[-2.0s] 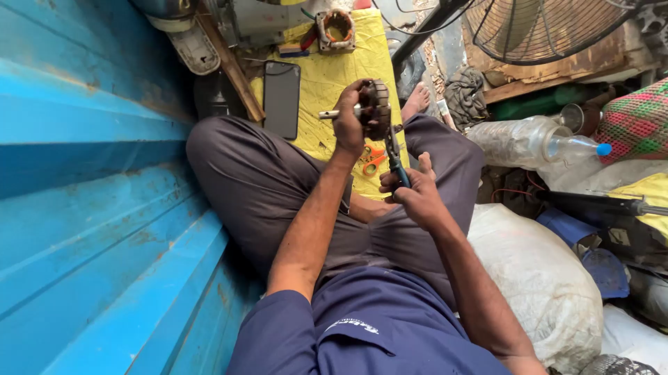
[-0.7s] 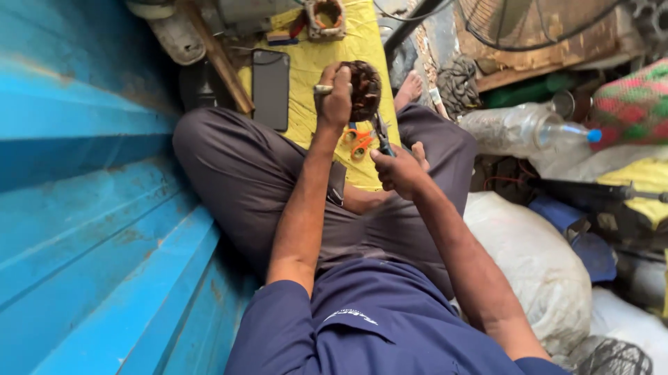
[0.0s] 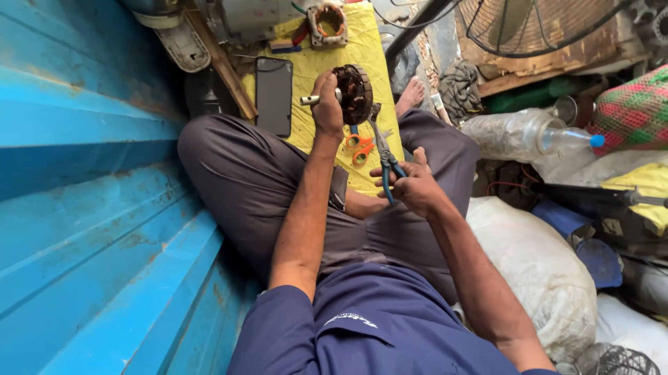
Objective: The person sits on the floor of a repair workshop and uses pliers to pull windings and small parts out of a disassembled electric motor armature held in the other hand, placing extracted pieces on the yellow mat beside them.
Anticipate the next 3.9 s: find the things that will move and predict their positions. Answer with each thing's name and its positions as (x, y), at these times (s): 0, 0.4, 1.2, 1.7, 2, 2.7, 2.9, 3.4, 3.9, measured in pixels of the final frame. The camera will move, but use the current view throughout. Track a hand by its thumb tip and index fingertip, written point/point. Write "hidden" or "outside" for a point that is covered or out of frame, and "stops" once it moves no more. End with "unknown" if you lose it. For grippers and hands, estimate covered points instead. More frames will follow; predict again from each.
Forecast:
round motor armature with shaft: (352, 94) (350, 91) (345, 93) (351, 91) (355, 89) (360, 96) (364, 100) (367, 106) (365, 106)
blue-handled needle-nose pliers: (386, 158) (395, 178) (433, 253) (386, 154) (389, 147) (387, 143) (387, 150) (379, 146) (376, 148)
dark curled strip of winding: (375, 110) (376, 103) (374, 102) (377, 108) (381, 106) (386, 111) (391, 117) (383, 125) (378, 130)
left hand: (330, 77)/(339, 69) (326, 74)/(339, 66) (323, 75)/(334, 67) (325, 75)/(340, 62) (330, 76)/(344, 63) (333, 82)/(350, 66) (340, 87)/(355, 69) (356, 89)/(356, 77) (356, 84)/(354, 84)
right hand: (393, 191)/(382, 177) (398, 203)/(385, 190) (445, 283)/(430, 274) (388, 182)/(380, 177) (389, 172)/(382, 171) (380, 160)/(390, 169) (376, 167)/(388, 157) (374, 160)/(386, 156) (370, 164)/(378, 159)

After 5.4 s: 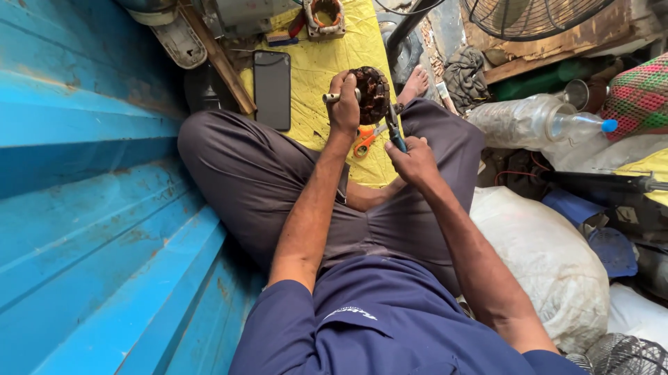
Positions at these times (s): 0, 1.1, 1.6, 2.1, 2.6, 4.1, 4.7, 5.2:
round motor armature with shaft: (369, 95) (366, 89) (362, 90) (378, 97) (370, 92) (374, 95) (373, 101) (338, 80)
blue-handled needle-nose pliers: (394, 128) (391, 139) (385, 136) (387, 140) (387, 129) (387, 144) (397, 139) (396, 98)
dark curled strip of winding: (399, 108) (396, 103) (393, 104) (395, 105) (396, 107) (400, 113) (393, 120) (388, 79)
left hand: (349, 75)/(354, 71) (345, 72)/(353, 64) (341, 74)/(350, 64) (364, 78)/(369, 65) (355, 67)/(359, 76) (354, 74)/(365, 69) (361, 72)/(360, 76) (323, 63)/(310, 64)
right hand: (389, 143)/(395, 158) (394, 172)/(383, 166) (386, 158)/(390, 157) (376, 161)/(391, 154) (378, 150)/(386, 140) (374, 160)/(377, 157) (393, 150)/(401, 147) (403, 113)/(409, 103)

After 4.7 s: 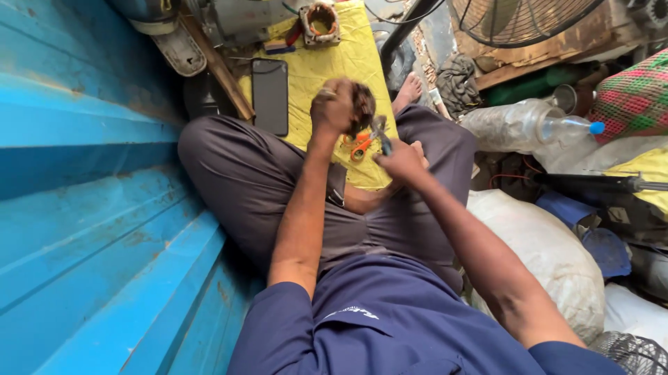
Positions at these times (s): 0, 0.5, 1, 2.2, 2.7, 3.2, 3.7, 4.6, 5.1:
round motor armature with shaft: (358, 106) (323, 88) (324, 86) (335, 99) stops
blue-handled needle-nose pliers: (384, 143) (381, 103) (365, 102) (402, 148) (449, 149) (472, 154) (455, 152) (453, 153) (461, 163)
dark curled strip of winding: (379, 124) (372, 85) (359, 71) stops
left hand: (345, 78)/(344, 83) (308, 72)/(296, 74) (326, 75)/(300, 71) (346, 105)/(328, 68) (330, 113)/(304, 113) (333, 137)/(325, 128) (332, 133)/(327, 124) (382, 139)/(384, 130) (393, 118)/(382, 97)
right hand: (381, 154)/(389, 150) (388, 117)/(394, 107) (375, 115)/(378, 119) (392, 166)/(404, 145) (428, 170)/(432, 160) (446, 175)/(451, 163) (435, 174)/(438, 163) (432, 175)/(436, 164) (449, 184)/(454, 175)

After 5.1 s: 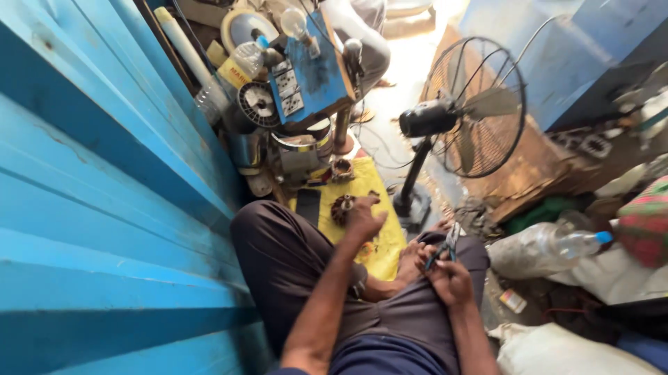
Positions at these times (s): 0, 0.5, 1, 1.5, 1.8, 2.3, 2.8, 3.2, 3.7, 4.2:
blue-handled needle-nose pliers: (447, 247) (480, 275) (467, 195) (427, 202) (397, 236) (377, 245) (356, 254) (351, 253) (351, 238) (364, 232)
left hand: (386, 214)/(377, 202) (360, 187)/(360, 172) (374, 204)/(371, 177) (375, 216)/(373, 187) (401, 217)/(400, 189) (449, 188)/(442, 172) (400, 176)/(390, 161) (366, 176)/(352, 157) (357, 203)/(339, 185) (355, 211)/(341, 191)
right hand: (442, 265)/(444, 257) (463, 291)/(471, 294) (462, 193)/(458, 200) (427, 207)/(434, 208) (398, 248)/(405, 249) (357, 270)/(367, 271) (353, 266)/(356, 270) (349, 265)/(351, 263) (347, 248)/(348, 251) (359, 241)/(360, 248)

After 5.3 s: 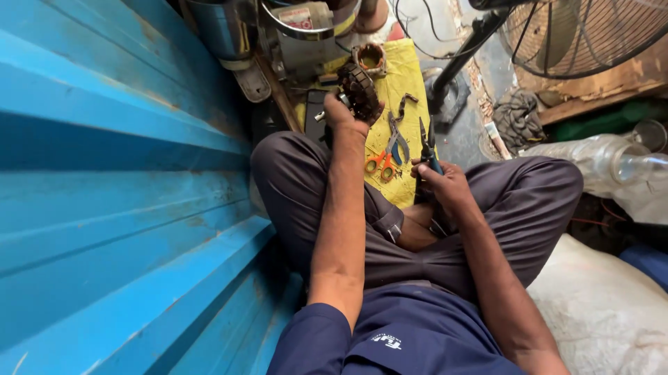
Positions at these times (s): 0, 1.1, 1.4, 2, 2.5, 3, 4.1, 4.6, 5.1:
round motor armature with shaft: (359, 92) (375, 95) (375, 96) (387, 95) (394, 103) (386, 104) (362, 88) (369, 92) (362, 94)
blue-handled needle-nose pliers: (429, 154) (422, 145) (430, 148) (422, 132) (415, 145) (411, 148) (427, 146) (410, 166) (410, 173)
left hand: (338, 87)/(354, 78) (357, 81)/(384, 67) (356, 85)/(390, 67) (373, 85)/(406, 73) (377, 80)/(403, 60) (362, 85)/(373, 78) (344, 79)/(369, 63) (353, 83)/(381, 72) (348, 89)/(369, 75)
right hand: (421, 169)/(414, 164) (416, 159)/(412, 155) (426, 163)/(425, 154) (418, 141)/(411, 148) (429, 155)/(418, 177) (410, 151)/(418, 152) (423, 159)/(418, 163) (408, 171)/(401, 176) (407, 175)/(403, 182)

